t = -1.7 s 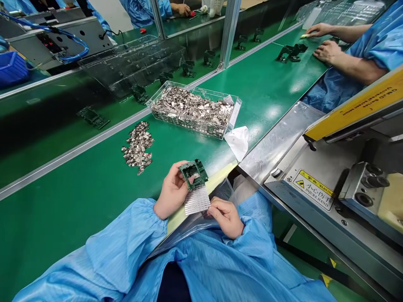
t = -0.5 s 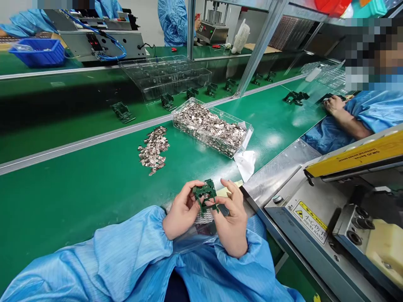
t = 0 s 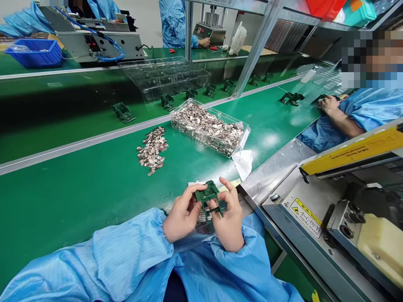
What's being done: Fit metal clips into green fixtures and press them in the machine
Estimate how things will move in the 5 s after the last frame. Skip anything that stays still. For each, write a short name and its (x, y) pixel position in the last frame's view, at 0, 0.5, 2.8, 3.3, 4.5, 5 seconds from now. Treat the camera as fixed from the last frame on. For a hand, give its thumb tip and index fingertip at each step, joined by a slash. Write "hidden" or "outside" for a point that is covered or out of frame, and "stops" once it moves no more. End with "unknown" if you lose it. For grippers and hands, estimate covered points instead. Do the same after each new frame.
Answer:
green plastic fixture: (208, 198) (261, 242) hidden hidden hidden hidden
green plastic fixture: hidden outside (246, 192) (93, 120) (104, 116) (104, 116)
green plastic fixture: hidden hidden outside outside outside (141, 192)
ribbed sheet of metal strips: (201, 210) (198, 198) stops
left hand: (201, 202)/(205, 189) (251, 240)/(262, 210) (239, 210)/(255, 183) (96, 120)/(75, 111) (107, 195)/(63, 169) (149, 207)/(136, 185)
right hand: (210, 198)/(212, 202) (276, 281)/(291, 240) unknown

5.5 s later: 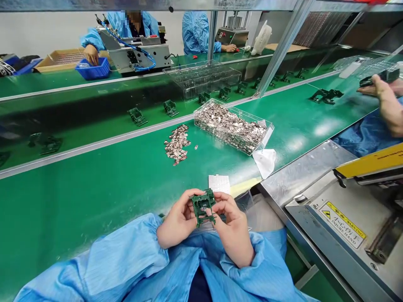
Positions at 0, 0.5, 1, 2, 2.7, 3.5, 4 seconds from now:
green plastic fixture: (203, 206) (204, 208) (203, 214) (231, 186) (228, 182) (233, 189) hidden
ribbed sheet of metal strips: (219, 185) (219, 185) (219, 185) (223, 205) (223, 203) (223, 204) hidden
left hand: (209, 218)/(204, 196) (201, 211)/(202, 199) (201, 214)/(202, 203) (231, 188)/(230, 177) (228, 184)/(224, 174) (227, 191)/(228, 180) outside
right hand: (208, 210)/(209, 214) (207, 209)/(208, 213) (206, 214)/(211, 217) (228, 208)/(220, 219) (243, 204)/(237, 202) (234, 190)/(239, 190) outside

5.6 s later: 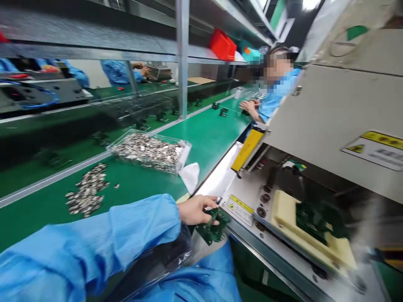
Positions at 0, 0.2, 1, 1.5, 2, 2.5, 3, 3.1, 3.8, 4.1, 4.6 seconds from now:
green plastic fixture: (213, 225) (211, 219) (84, 181) (29, 164) stops
green plastic fixture: hidden hidden outside outside outside outside (72, 244) (83, 242) (91, 252) (92, 257) (107, 258)

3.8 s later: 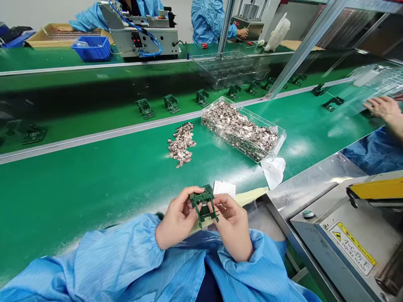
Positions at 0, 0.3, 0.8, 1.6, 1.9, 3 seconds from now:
green plastic fixture: (204, 205) (207, 210) (221, 219) (237, 187) (238, 188) (244, 204)
ribbed sheet of metal strips: (224, 190) (224, 190) (224, 190) (221, 211) (220, 210) (228, 215)
left hand: (203, 205)/(203, 193) (204, 209)/(205, 196) (217, 220)/(220, 205) (233, 191)/(237, 178) (236, 190)/(237, 178) (239, 206)/(242, 194)
right hand: (207, 204)/(210, 206) (208, 208)/(213, 209) (225, 218)/(228, 224) (232, 221)/(223, 231) (226, 220)/(223, 231) (247, 206)/(248, 209)

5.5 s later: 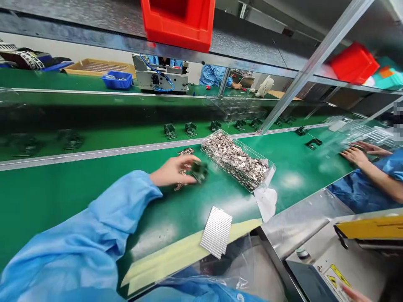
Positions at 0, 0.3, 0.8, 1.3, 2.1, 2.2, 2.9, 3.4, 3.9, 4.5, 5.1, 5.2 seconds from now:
green plastic fixture: (198, 172) (134, 134) (144, 129) stops
green plastic fixture: (71, 138) (71, 138) (71, 138) (120, 164) (161, 208) (179, 216) (205, 243) (203, 243) (207, 254) (234, 222) stops
ribbed sheet of metal strips: (216, 232) (216, 232) (216, 232) (216, 232) (216, 232) (216, 232) (216, 232) (216, 232) (216, 232) (222, 246) stops
left hand: (194, 180)/(198, 163) (138, 137)/(126, 127) (93, 132)/(65, 125) (123, 163)/(114, 156) (170, 222)/(165, 198) (186, 234)/(179, 206) (204, 248)/(207, 230) (202, 245)/(203, 230) (208, 258)/(208, 242) (231, 225)/(234, 212) (233, 224)/(231, 211) (232, 225)/(231, 211)

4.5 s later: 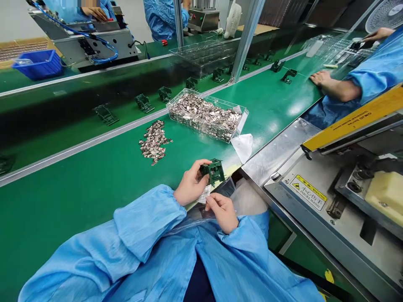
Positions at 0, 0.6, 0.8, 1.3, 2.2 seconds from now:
green plastic fixture: (213, 172) (207, 171) (208, 172) (212, 177) outside
left hand: (210, 175)/(211, 164) (208, 173)/(206, 163) (207, 174)/(207, 164) (209, 182)/(210, 169) outside
right hand: (206, 196)/(205, 207) (211, 201)/(212, 208) (219, 191)/(217, 194) (212, 179)/(211, 182) unknown

